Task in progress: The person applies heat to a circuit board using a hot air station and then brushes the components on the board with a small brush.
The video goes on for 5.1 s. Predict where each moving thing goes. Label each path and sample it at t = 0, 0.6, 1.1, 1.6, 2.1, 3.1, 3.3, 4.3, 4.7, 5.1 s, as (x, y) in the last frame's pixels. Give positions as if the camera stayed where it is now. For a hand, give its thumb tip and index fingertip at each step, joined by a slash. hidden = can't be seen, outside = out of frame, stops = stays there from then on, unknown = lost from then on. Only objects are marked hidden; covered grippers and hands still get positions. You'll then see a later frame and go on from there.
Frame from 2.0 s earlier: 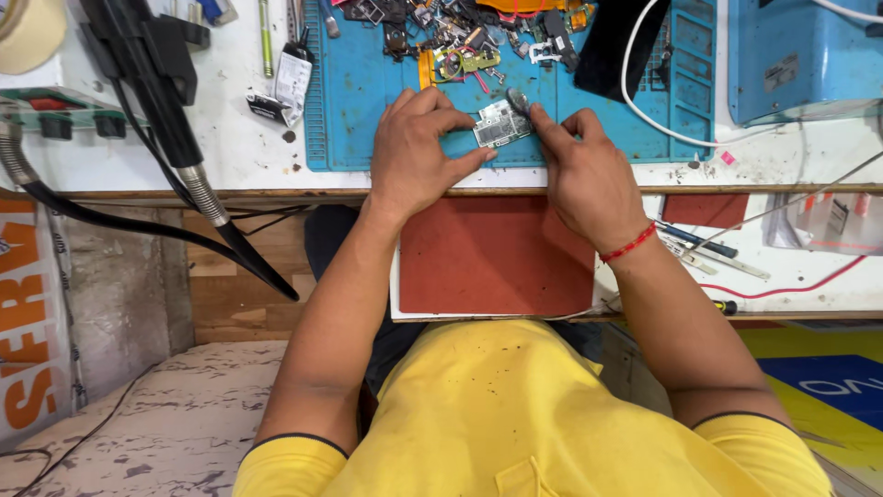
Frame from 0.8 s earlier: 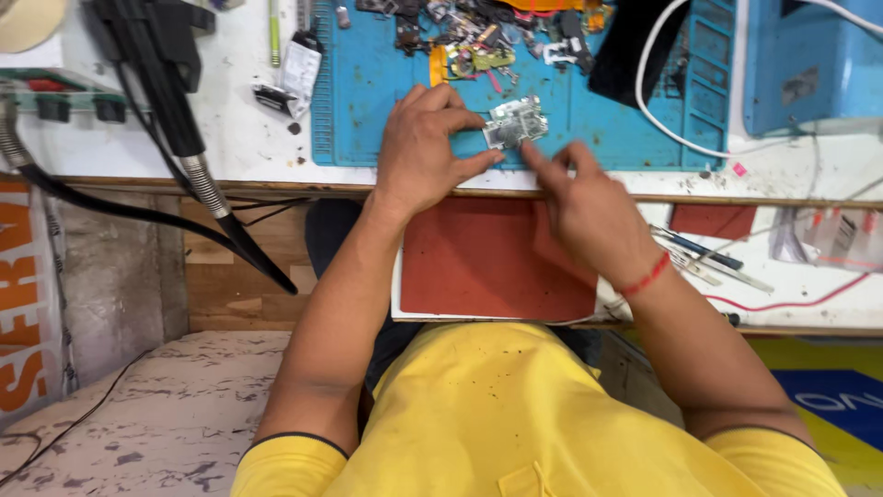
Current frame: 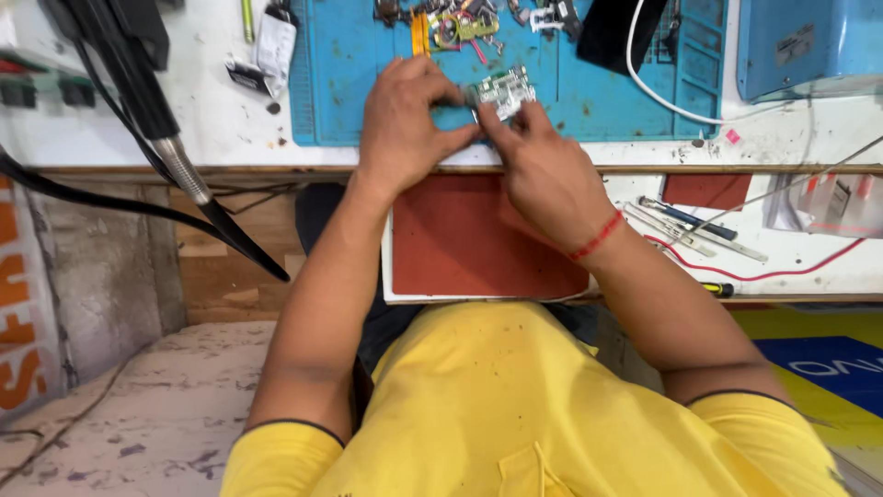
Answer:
small circuit board: (505, 94) (489, 106) (490, 101) (495, 103) (498, 109) (487, 107) (486, 104) (490, 108) stops
purple toothbrush: (476, 101) (495, 91) (481, 106) (504, 111) (480, 112) (512, 92) (512, 92) (517, 83) (529, 91) (520, 76)
right hand: (519, 160)/(490, 112) (526, 146)/(499, 108) (525, 136)/(490, 99) (536, 155)/(513, 109) (525, 159)/(493, 113) (531, 150)/(513, 104) (533, 156)/(510, 110) (534, 143)/(518, 97) (562, 139)/(540, 91) (543, 140)/(519, 99)

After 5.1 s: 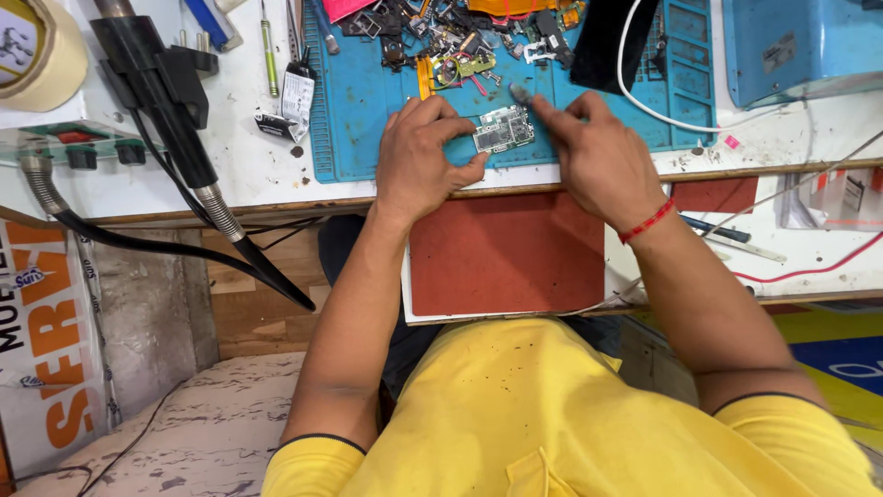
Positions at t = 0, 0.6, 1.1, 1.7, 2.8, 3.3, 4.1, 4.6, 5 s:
purple toothbrush: (524, 97) (498, 103) (495, 147) (519, 127) (508, 145) (499, 152) (515, 123) (520, 134) (496, 141)
right hand: (551, 154)/(525, 117) (552, 136)/(502, 122) (552, 138)/(501, 127) (555, 179)/(526, 132) (546, 177)/(516, 133) (540, 185)/(512, 146) (545, 172)/(523, 136) (550, 181)/(521, 141) (538, 180)/(509, 140)

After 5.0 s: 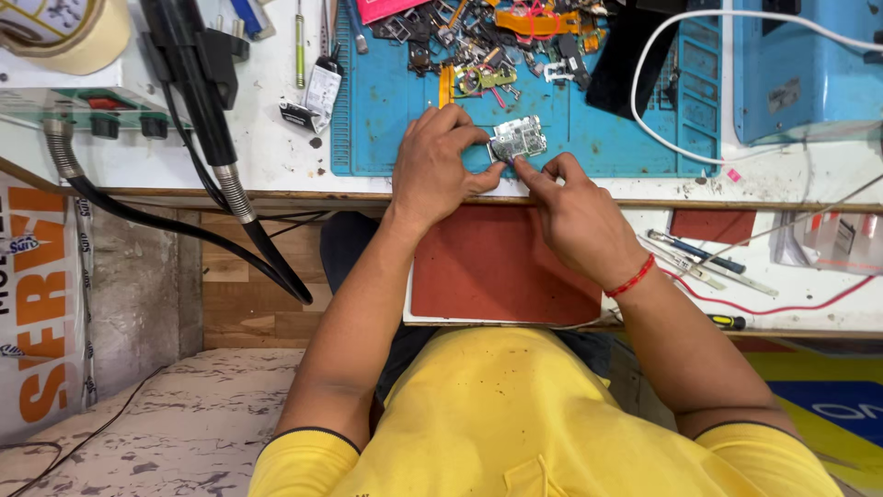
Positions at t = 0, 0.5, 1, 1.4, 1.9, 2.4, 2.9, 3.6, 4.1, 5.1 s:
purple toothbrush: (509, 153) (562, 188) (553, 245) (550, 247) (563, 243) stops
black hot air gun with hose: (192, 80) (192, 80) (192, 80) (185, 100) (383, 213) (451, 296) (393, 149) (381, 156) (391, 159) (392, 157)
left hand: (497, 168)/(481, 141) (489, 167)/(475, 145) (200, 163)/(237, 146) (164, 101)/(186, 78) (321, 238)/(329, 219) (490, 338)/(455, 276) (437, 130)/(446, 123) (422, 130)/(434, 130) (431, 134)/(439, 130) (433, 129)/(439, 126)
right hand: (547, 194)/(522, 153) (569, 209)/(560, 177) (567, 251)/(562, 240) (561, 256)/(561, 240) (634, 163)/(580, 151) (491, 273)/(494, 240) (524, 172)/(531, 104) (529, 161)/(522, 114) (533, 155)/(528, 109) (534, 156)/(523, 112)

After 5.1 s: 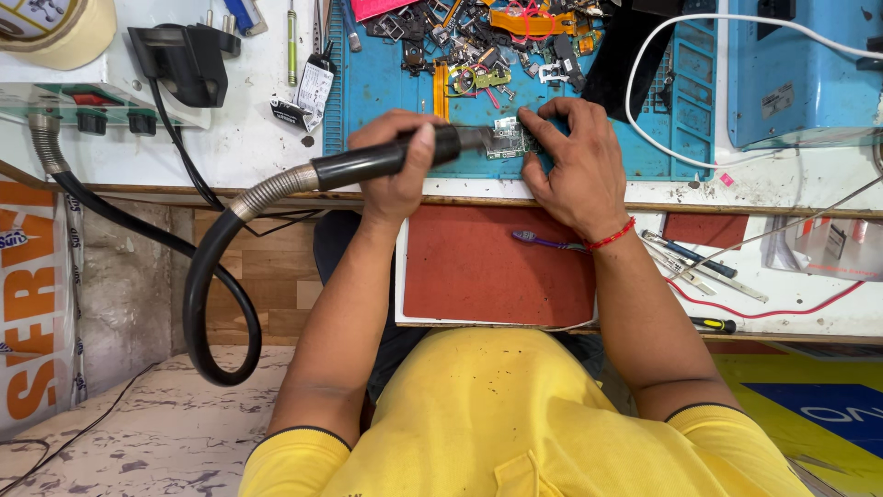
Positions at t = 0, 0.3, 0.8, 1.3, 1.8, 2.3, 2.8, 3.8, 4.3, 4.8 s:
black hot air gun with hose: (388, 157) (384, 157) (383, 159) (385, 169) (388, 176) (389, 173) (385, 170) (384, 161) (380, 159) (391, 168)
left hand: (430, 130)/(436, 127) (426, 128)/(433, 124) (423, 130)/(430, 125) (427, 144)/(433, 139) (432, 155)/(436, 143) (432, 148)/(436, 137) (424, 143)/(427, 135) (428, 132)/(431, 125) (420, 129)/(425, 120) (436, 147)/(439, 134)

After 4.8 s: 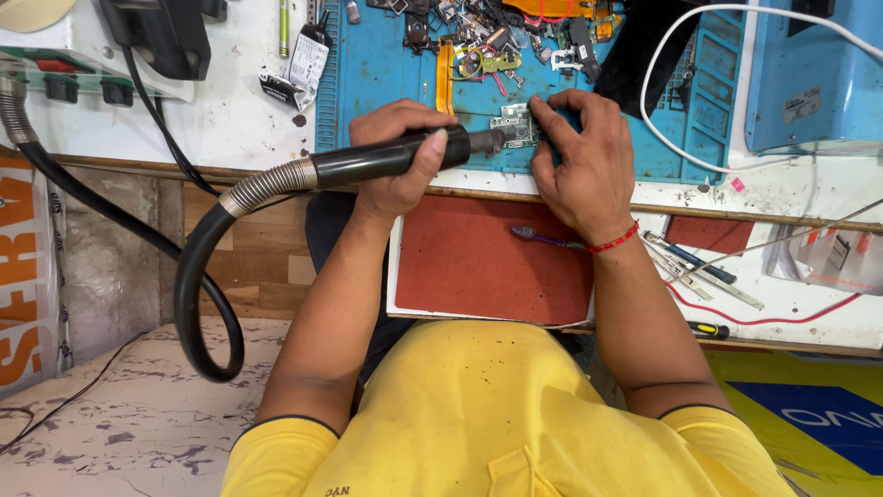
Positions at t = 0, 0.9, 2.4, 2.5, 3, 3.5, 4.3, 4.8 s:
black hot air gun with hose: (393, 157) (386, 152) (380, 161) (371, 147) (407, 146) stops
left hand: (442, 138)/(445, 123) (437, 129)/(444, 119) (428, 143)/(436, 132) (415, 116)/(423, 106) (466, 133)/(459, 103) (463, 137)/(459, 109) (461, 139)/(458, 113) (464, 134)/(456, 106)
right hand: (545, 145)/(533, 100) (547, 146)/(539, 101) (545, 146)/(539, 100) (542, 147)/(538, 101) (542, 144)/(548, 85) (542, 145)/(546, 87) stops

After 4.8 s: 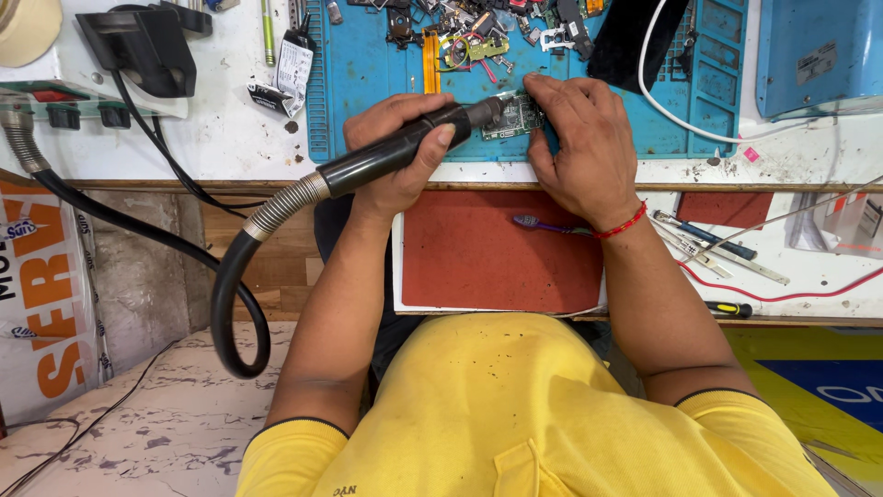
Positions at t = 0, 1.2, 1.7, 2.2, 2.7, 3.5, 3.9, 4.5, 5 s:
black hot air gun with hose: (397, 150) (380, 158) (385, 158) (379, 161) (377, 171) (376, 164) (380, 166) (386, 165) (378, 161)
left hand: (451, 129)/(442, 101) (431, 130)/(428, 111) (433, 131)/(434, 115) (424, 133)/(423, 117) (426, 147)/(426, 127) (422, 134)/(422, 115) (425, 139)/(424, 118) (438, 148)/(437, 121) (425, 133)/(424, 112)

